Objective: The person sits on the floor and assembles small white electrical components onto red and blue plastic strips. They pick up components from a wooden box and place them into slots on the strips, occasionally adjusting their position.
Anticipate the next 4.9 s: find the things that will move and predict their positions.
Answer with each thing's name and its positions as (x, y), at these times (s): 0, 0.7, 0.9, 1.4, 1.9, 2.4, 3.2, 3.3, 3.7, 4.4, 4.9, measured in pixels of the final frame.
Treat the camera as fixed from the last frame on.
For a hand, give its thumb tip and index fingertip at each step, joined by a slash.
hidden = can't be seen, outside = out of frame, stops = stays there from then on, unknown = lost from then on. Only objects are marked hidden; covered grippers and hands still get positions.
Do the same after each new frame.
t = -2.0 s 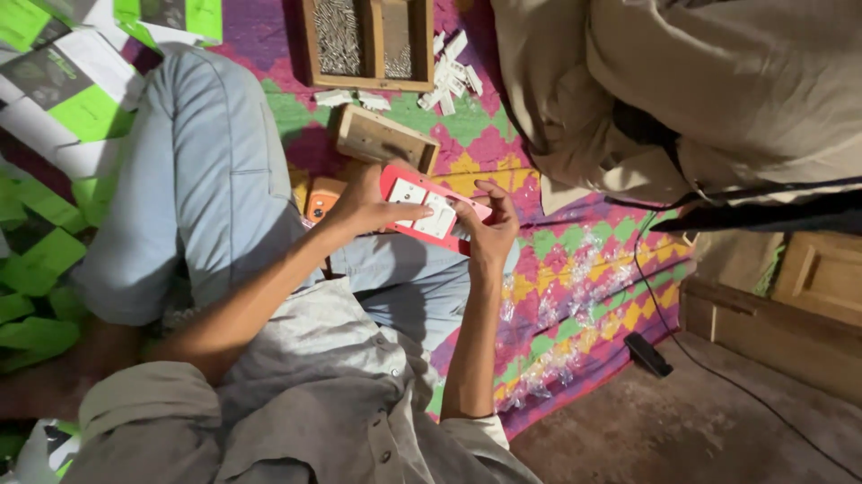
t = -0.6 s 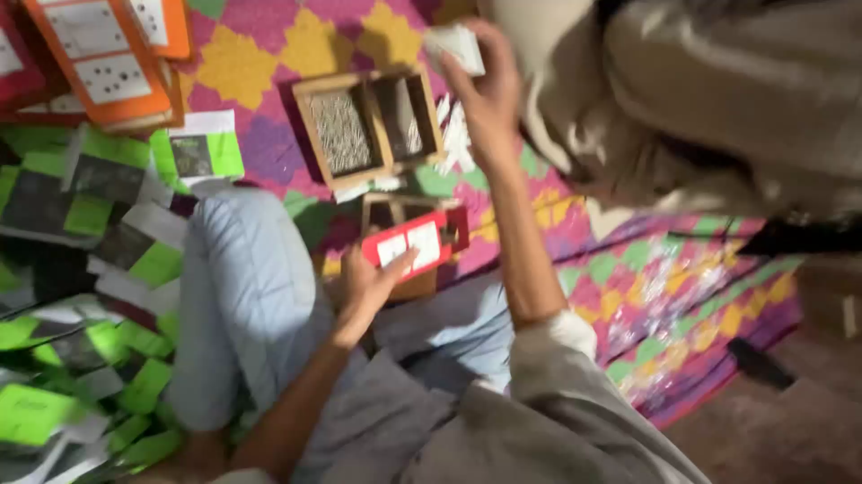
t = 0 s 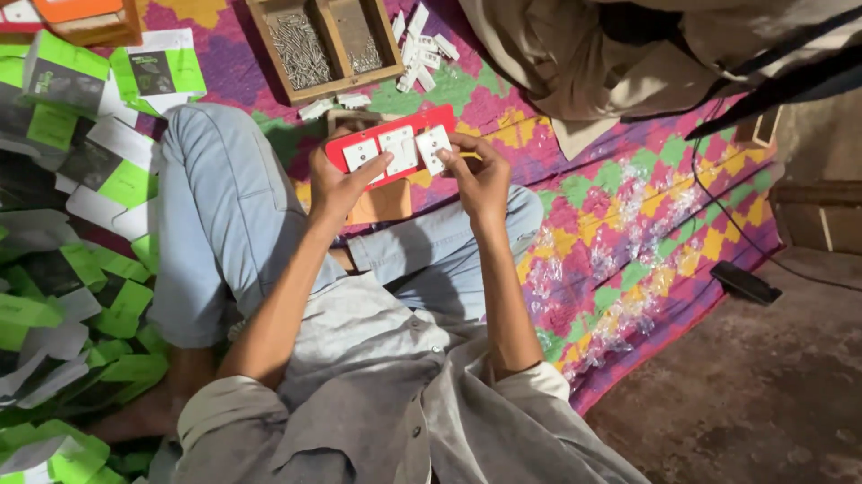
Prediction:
red switchboard plate: (392, 148) (401, 160) (403, 164) (403, 165) (399, 182) (402, 172) (399, 151) (400, 154) (401, 155) (408, 161) (410, 163)
left hand: (389, 157)/(375, 148) (397, 166)/(384, 163) (400, 167)/(386, 163) (400, 166)/(386, 163) (414, 167)/(385, 161) (408, 168)/(391, 152) (396, 158)/(385, 148) (396, 160)/(385, 151) (397, 162)/(384, 155) (405, 169)/(385, 162) (403, 170)/(390, 158)
right hand: (447, 151)/(450, 139) (465, 157)/(468, 152) (460, 157)/(462, 150) (449, 136)/(452, 123) (293, 64)/(284, 48) (289, 48)/(289, 41) (464, 140)/(462, 131) (463, 147)/(461, 138) (455, 139)/(454, 134) (447, 143)/(450, 134) (459, 144)/(466, 130)

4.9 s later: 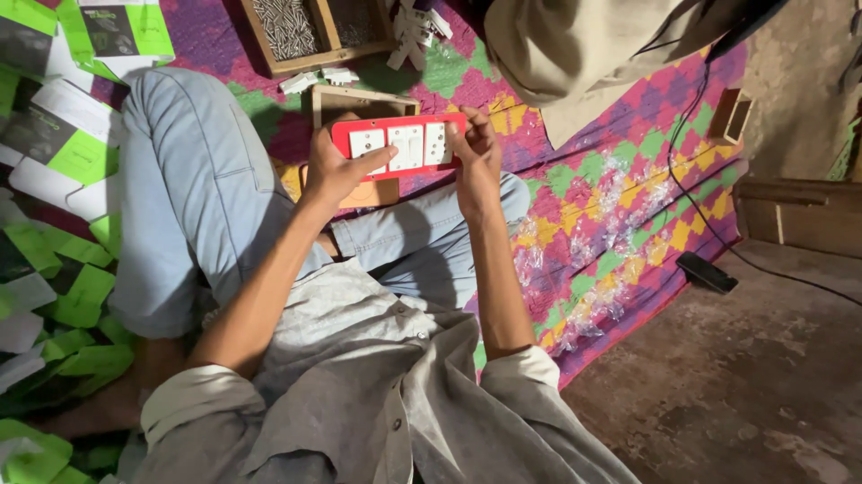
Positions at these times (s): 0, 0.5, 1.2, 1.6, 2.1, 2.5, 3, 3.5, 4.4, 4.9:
red switchboard plate: (399, 145) (408, 158) (396, 171) (389, 155) (285, 102) (281, 91) (297, 93) (305, 95) (350, 132) (347, 131)
white socket module: (438, 142) (442, 157) (435, 164) (420, 136) (268, 58) (262, 47) (283, 51) (292, 51) (354, 94) (351, 93)
left hand: (392, 152)/(378, 139) (419, 185)/(393, 118) (436, 207)/(426, 147) (420, 177)/(405, 121) (253, 79)/(281, 58) (240, 69)/(291, 52) (256, 69)/(305, 54) (262, 68)/(313, 56) (322, 100)/(363, 105) (316, 97)/(361, 102)
right hand: (450, 128)/(457, 113) (465, 152)/(443, 149) (462, 154)/(438, 151) (452, 113)/(434, 117) (292, 1)/outside (346, 18)/(337, 1) (355, 28)/(349, 19) (342, 23)/(342, 11) (383, 104)/(379, 93) (374, 101)/(372, 89)

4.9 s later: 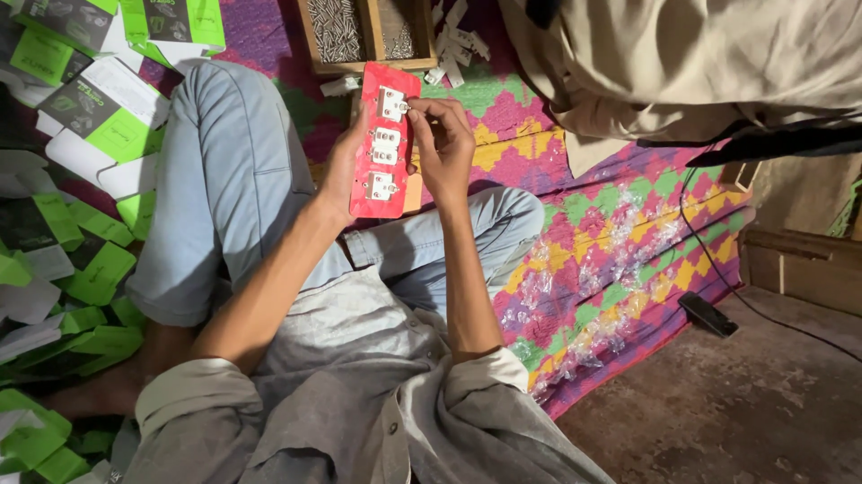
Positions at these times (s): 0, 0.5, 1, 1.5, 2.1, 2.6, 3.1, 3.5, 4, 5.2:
red switchboard plate: (384, 140) (385, 140) (386, 140) (387, 140) (388, 141) (320, 106) (310, 102) (313, 103) (318, 105) (376, 192)
white socket module: (392, 104) (392, 103) (394, 104) (395, 104) (398, 104) (311, 59) (298, 56) (303, 57) (310, 58) (381, 154)
left hand: (360, 104)/(400, 113) (356, 101)/(400, 108) (361, 107)/(399, 113) (359, 106)/(399, 110) (360, 105)/(405, 111) (285, 78)/(335, 78) (274, 74)/(314, 68) (280, 77)/(323, 74) (285, 76)/(329, 75) (359, 161)/(383, 162)
right hand: (413, 113)/(412, 102) (415, 111)/(414, 102) (414, 112)/(416, 105) (413, 115)/(416, 108) (419, 119)/(434, 104) (454, 143)/(455, 139) (400, 143)/(401, 134) (353, 106)/(358, 93) (358, 111)/(358, 98) (424, 161)/(425, 147)

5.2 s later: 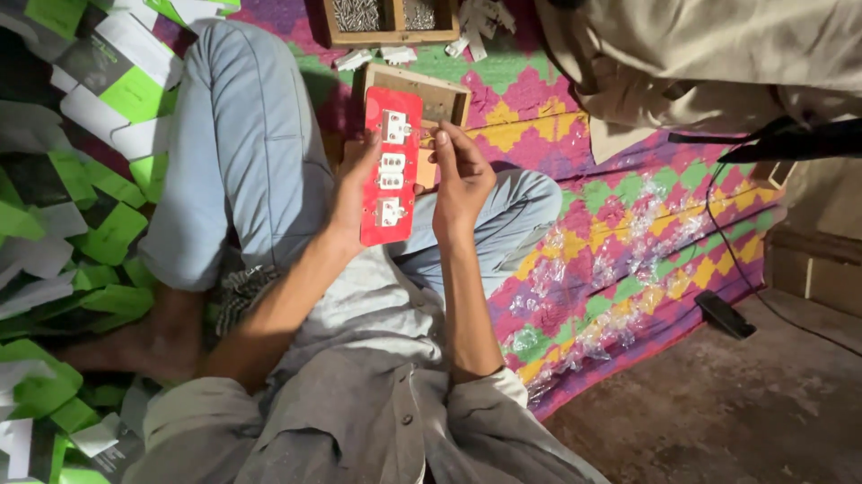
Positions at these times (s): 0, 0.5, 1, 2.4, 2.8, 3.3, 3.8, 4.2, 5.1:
white socket module: (396, 128) (403, 125) (409, 128) (413, 130) stops
left hand: (373, 134)/(398, 136) (380, 133)/(405, 132) (382, 134)/(412, 142) (386, 134)/(413, 138) (387, 134)/(417, 141) (390, 136)/(414, 136) (389, 137)/(413, 141) (390, 137)/(416, 143) (387, 133)/(422, 146)
right hand: (441, 138)/(442, 123) (428, 135)/(426, 125) (427, 140)/(428, 130) (434, 142)/(437, 133) (436, 142)/(438, 134) (435, 144)/(443, 138) (433, 150)/(439, 142) (433, 145)/(439, 138) (436, 146)/(450, 138)

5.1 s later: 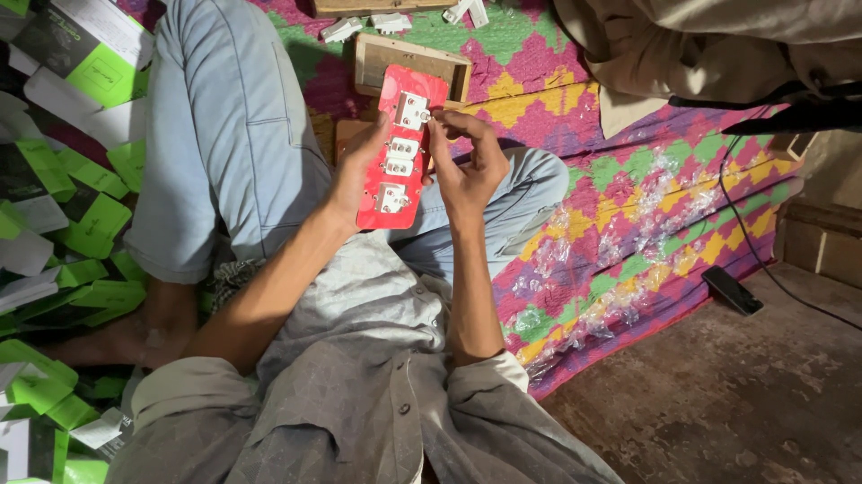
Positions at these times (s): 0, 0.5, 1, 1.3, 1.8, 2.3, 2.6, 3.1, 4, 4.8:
red switchboard plate: (400, 149) (401, 151) (402, 153) (402, 153) (404, 154) (403, 155) (400, 150) (397, 148) (396, 147) (372, 141)
white socket module: (412, 110) (415, 114) (414, 114) (414, 114) (416, 115) (419, 118) (412, 112) (407, 108) (402, 106) (369, 96)
left hand: (380, 113)/(419, 125) (382, 116)/(419, 123) (381, 118)/(419, 128) (379, 117)/(420, 127) (382, 117)/(422, 130) (384, 119)/(422, 132) (374, 114)/(420, 125) (363, 112)/(416, 122) (358, 114)/(413, 123) (330, 86)/(382, 100)
right hand: (434, 125)/(449, 116) (436, 123)/(442, 114) (435, 124)/(444, 118) (435, 125)/(443, 117) (435, 124)/(448, 121) (435, 128)/(449, 124) (422, 152)/(436, 121) (422, 148)/(434, 129) (420, 147)/(434, 119) (410, 148)/(420, 121)

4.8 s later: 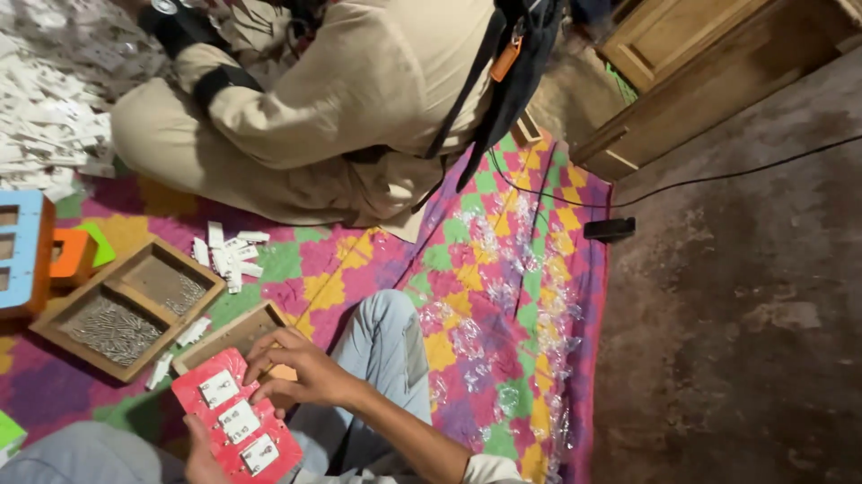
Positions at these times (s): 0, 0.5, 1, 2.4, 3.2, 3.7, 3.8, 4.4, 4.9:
red switchboard plate: (237, 419) (245, 420) (255, 399) (257, 412) (259, 410) (260, 409) (263, 408) (248, 417) (254, 418)
white socket module: (218, 389) (226, 387) (233, 373) (233, 389) (236, 388) (235, 387) (238, 385) (225, 395) (233, 397)
left hand: (179, 415)/(234, 379) (199, 419)/(240, 382) (211, 410)/(228, 378) (231, 383)/(222, 384) (232, 383)/(226, 386) (231, 382)/(227, 378) (235, 380)/(232, 380) (221, 390)/(219, 387) (231, 389)/(225, 388)
right hand: (257, 402)/(249, 379) (267, 386)/(261, 368) (269, 409)/(259, 371) (133, 349)/(115, 337) (139, 338)/(128, 329) (131, 333)/(115, 331) (135, 333)/(122, 329) (188, 307)/(190, 310) (263, 373)/(258, 372)

